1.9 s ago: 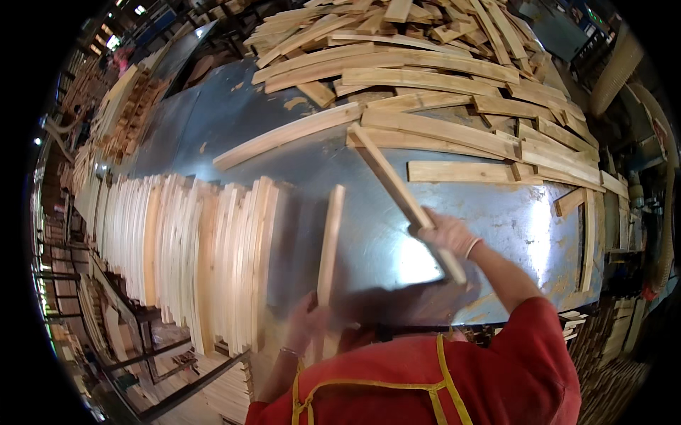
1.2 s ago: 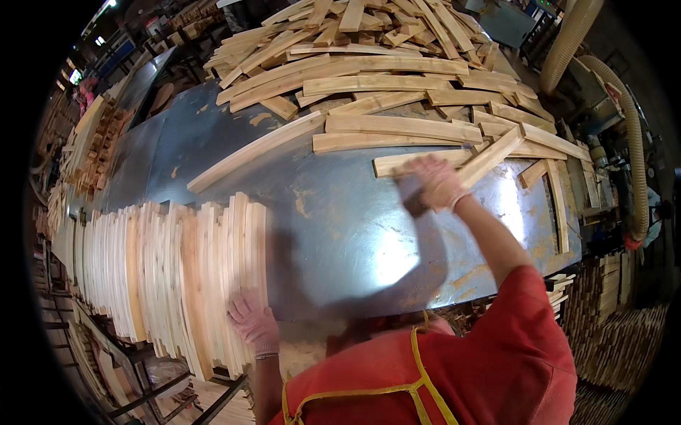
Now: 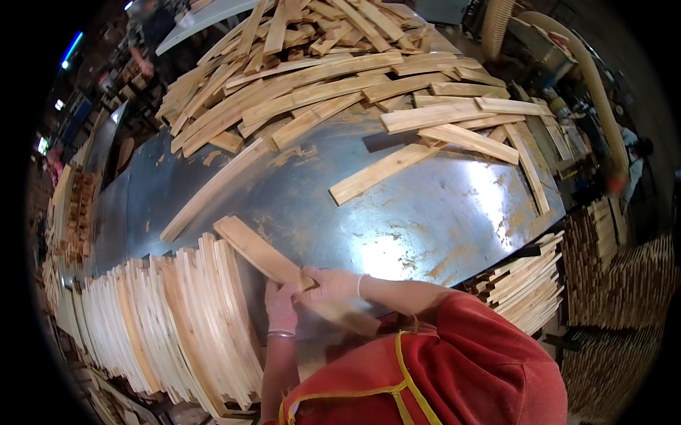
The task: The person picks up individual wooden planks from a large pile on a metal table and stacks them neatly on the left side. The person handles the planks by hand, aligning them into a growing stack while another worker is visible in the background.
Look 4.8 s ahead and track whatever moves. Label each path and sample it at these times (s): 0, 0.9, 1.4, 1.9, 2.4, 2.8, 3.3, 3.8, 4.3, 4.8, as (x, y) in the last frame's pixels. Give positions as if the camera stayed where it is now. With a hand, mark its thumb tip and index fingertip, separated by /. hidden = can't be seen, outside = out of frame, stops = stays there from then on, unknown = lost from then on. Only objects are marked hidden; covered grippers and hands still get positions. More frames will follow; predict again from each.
pale wooden plank: (442, 115) (442, 115) (441, 137) (338, 245) (257, 292) hidden hidden hidden hidden hidden
pale wooden plank: (513, 107) (513, 107) (483, 105) (497, 167) (463, 202) (380, 220) (355, 281) (257, 319) hidden hidden
pale wooden plank: hidden hidden hidden (522, 107) (522, 107) (467, 130) (438, 163) (382, 236) (269, 318) hidden
left hand: (294, 282)/(285, 269) (313, 232)/(295, 198) (400, 172)/(401, 141) (308, 326)/(297, 299) (292, 355)/(269, 338) (365, 266)/(349, 233) (342, 339)/(331, 317) (298, 334)/(276, 318) (214, 388)/(189, 383) (282, 285)/(257, 256)
right hand: (305, 301)/(305, 277) (494, 129)/(503, 118) (457, 107)/(465, 99) (465, 180)/(472, 159) (437, 223)/(453, 209) (465, 154)/(466, 130) (429, 158)/(429, 146) (321, 306)/(311, 300) (357, 291)/(353, 275) (470, 150)/(466, 131)

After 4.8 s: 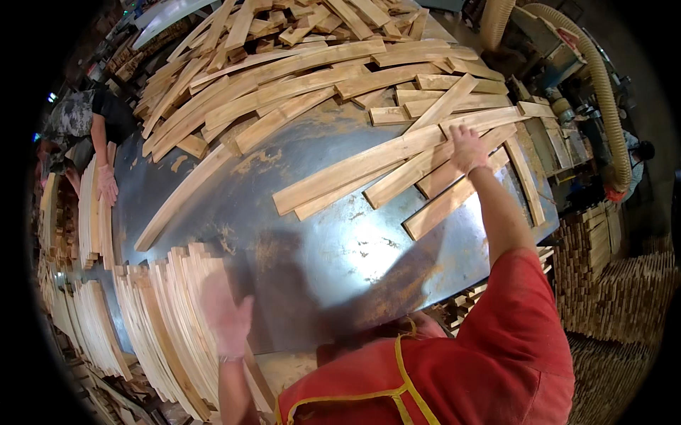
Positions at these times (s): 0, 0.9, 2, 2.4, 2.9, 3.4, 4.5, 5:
pale wooden plank: (346, 189) (346, 189) (346, 189) (346, 189) (346, 189) (346, 189) (353, 173) (386, 161)
long pale wooden plank: (183, 197) (183, 197) (183, 197) (180, 200) (259, 296) (232, 295) hidden hidden
pale wooden plank: (356, 168) (233, 157) (168, 192) (129, 226) (228, 330) (201, 321) hidden hidden
pair of wooden planks: (479, 121) (402, 131) (344, 171) (348, 167) (283, 276) (248, 283) hidden hidden
tan wooden plank: (452, 199) (452, 199) (452, 199) (452, 199) (452, 199) (452, 199) (452, 199) (469, 182)
tan wooden plank: hidden hidden hidden hidden hidden hidden (473, 134) (452, 170)
left hand: (247, 301)/(219, 274) (196, 240)/(180, 211) (176, 206)/(169, 188) (183, 213)/(173, 192) (284, 332)/(264, 320) (273, 339)/(249, 323) (196, 336)/(174, 315) (336, 213)/(335, 178)
right hand: (454, 149)/(451, 128) (431, 148)/(412, 116) (367, 193)/(361, 151) (365, 190)/(358, 150) (267, 279)/(275, 263) (257, 317)/(261, 294) (299, 219)/(309, 204) (467, 166)/(484, 179)

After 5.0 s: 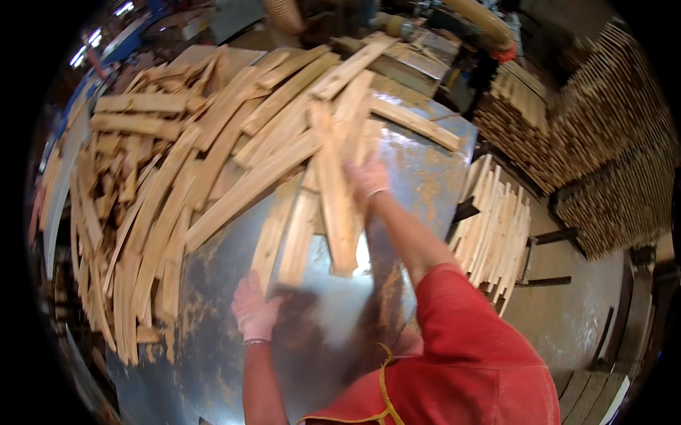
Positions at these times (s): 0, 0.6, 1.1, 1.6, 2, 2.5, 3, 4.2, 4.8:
pale wooden plank: (275, 228) (260, 364) outside hidden hidden hidden hidden hidden hidden
tan wooden plank: (362, 175) (315, 308) (318, 357) (309, 345) (315, 347) (231, 360) (254, 414) hidden hidden
pale wooden plank: (300, 234) (269, 310) (244, 356) (244, 356) (244, 356) (244, 356) (244, 356) (211, 381) outside
pale wooden plank: (255, 189) (255, 189) (255, 189) (255, 189) (261, 232) (309, 350) stops
tan wooden plank: (334, 186) (294, 338) (257, 300) (257, 300) (257, 300) (257, 300) (257, 300) (265, 294) outside
pale wooden plank: hidden hidden hidden (380, 219) (221, 256) (290, 296) (257, 418) hidden hidden
left hand: (277, 301)/(252, 275) (322, 411)/(309, 400) outside (291, 383)/(258, 370) (328, 372)/(306, 353) (267, 400)/(240, 393) outside (284, 418)/(261, 413) outside
right hand: (348, 162)/(375, 157) (299, 311)/(301, 293) (304, 345)/(304, 333) (369, 217)/(372, 203) (253, 261)/(231, 232) (293, 309)/(274, 275) outside (288, 271)/(258, 258) outside

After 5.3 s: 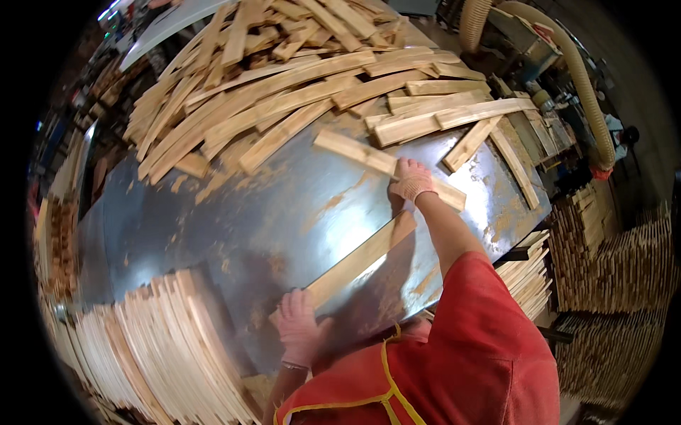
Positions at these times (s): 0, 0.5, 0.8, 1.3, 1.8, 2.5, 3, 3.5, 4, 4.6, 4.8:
pale wooden plank: (356, 262) (309, 251) (290, 265) (222, 331) (225, 332) hidden hidden hidden hidden hidden hidden
pale wooden plank: (388, 168) (404, 154) (357, 169) (319, 233) (312, 233) (298, 237) (293, 282) (242, 323) hidden hidden hidden
pair of wooden planks: (420, 125) (420, 125) (363, 153) (285, 277) (257, 297) (231, 339) (241, 343) hidden hidden hidden hidden
pale wooden plank: hidden hidden hidden hidden hidden hidden hidden (415, 154) (415, 154) (378, 185) (322, 225)
bunch of wooden planks: hidden hidden hidden hidden hidden hidden hidden hidden (419, 163) (415, 190) (372, 225)
tan wooden plank: hidden hidden hidden hidden hidden hidden hidden hidden (476, 141) (456, 121) (411, 131)
left hand: (325, 322)/(306, 292) (306, 297)/(300, 285) (298, 307)/(298, 298) (243, 373)/(218, 365) (275, 328)/(258, 321) (254, 363)/(220, 358) (168, 406)/(167, 406) (222, 342)/(193, 330) (350, 217)/(335, 176) (397, 203)/(373, 181) (335, 239)/(326, 227)
right hand: (397, 181)/(402, 165) (437, 139)/(428, 115) (390, 171)/(377, 141) (280, 255)/(276, 233) (298, 255)/(283, 253) (254, 294)/(250, 282) (235, 337)/(238, 316) (246, 335)/(232, 314) (477, 148)/(491, 158) (423, 151)/(422, 149) (368, 197)/(374, 186)

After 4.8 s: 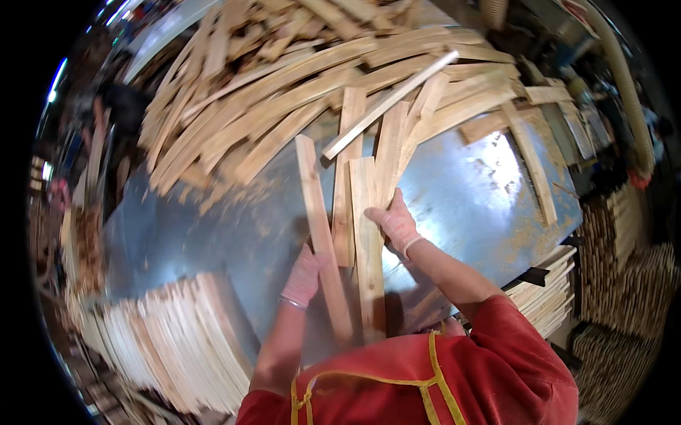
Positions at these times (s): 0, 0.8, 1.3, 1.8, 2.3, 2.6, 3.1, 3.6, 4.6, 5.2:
pale wooden plank: (322, 236) (234, 340) hidden hidden hidden hidden hidden hidden hidden hidden
bunch of wooden planks: (367, 244) (293, 265) (307, 226) (299, 227) (311, 287) (252, 324) hidden hidden hidden hidden
pale wooden plank: (390, 104) (390, 104) (337, 114) (373, 161) (354, 229) (270, 319) hidden hidden hidden hidden
tan wooden plank: (410, 138) (348, 192) (348, 192) (353, 178) (338, 250) (266, 318) hidden hidden hidden hidden
tan wooden plank: hidden hidden hidden hidden hidden hidden (476, 112) (476, 112) (476, 112) (307, 215)
bunch of wooden planks: hidden hidden hidden hidden hidden hidden (449, 108) (461, 109) (344, 261) (319, 246)
pale wooden plank: hidden hidden hidden hidden hidden hidden hidden hidden (373, 238) (352, 242)
tan wooden plank: hidden hidden hidden hidden hidden hidden hidden (472, 136) (393, 193) (393, 193)
left hand: (330, 255)/(325, 239) (322, 333)/(292, 309) (311, 293)/(284, 269) (291, 270)/(269, 248) (320, 332)/(297, 310) (280, 359)/(251, 350) (276, 323)/(245, 304) (412, 112)/(390, 96) (329, 324)/(318, 302) (344, 301)/(301, 280)
right hand: (368, 210)/(378, 194) (313, 265)/(319, 250) (362, 137)/(374, 121) (363, 160)/(374, 150) (348, 254)/(358, 225) (293, 353)/(292, 335) (400, 202)/(404, 199) (492, 113)/(500, 128) (358, 298)/(374, 256) (362, 251)/(363, 232)

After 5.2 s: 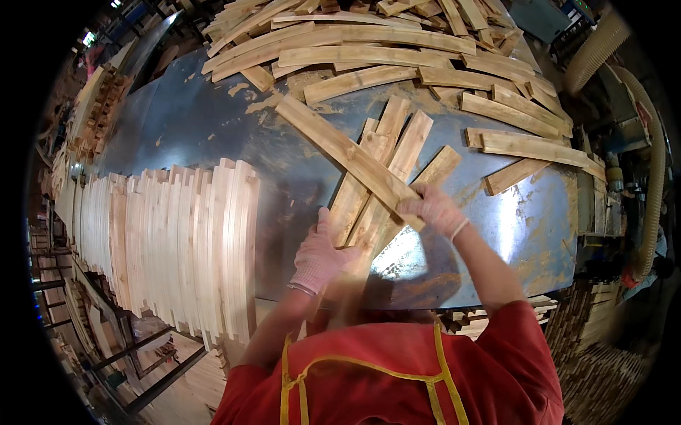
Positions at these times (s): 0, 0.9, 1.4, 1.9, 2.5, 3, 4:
tan wooden plank: (349, 159) (480, 30) hidden hidden hidden hidden hidden
bunch of wooden planks: (362, 186) (367, 195) (359, 185) (275, 228) (273, 239) hidden hidden
pale wooden plank: (392, 186) (392, 186) (382, 194) (352, 235) (356, 221) (326, 242) (278, 238)
tan wooden plank: (426, 183) (426, 183) (426, 183) (426, 183) (426, 183) (330, 220) (292, 232)
tan wooden plank: (532, 149) (532, 149) (532, 149) (532, 149) (510, 141) (509, 171) (457, 207)
left hand: (356, 249)/(321, 213) (323, 263)/(301, 235) (350, 241)/(333, 222) (280, 285)/(258, 265) (357, 288)/(335, 250) (331, 283)/(322, 259) (350, 286)/(333, 247)
right hand: (400, 208)/(403, 194) (495, 92)/(492, 88) (368, 215)/(394, 184) (309, 261)/(310, 247) (467, 152)/(472, 123) (481, 190)/(476, 165) (420, 217)/(404, 200)

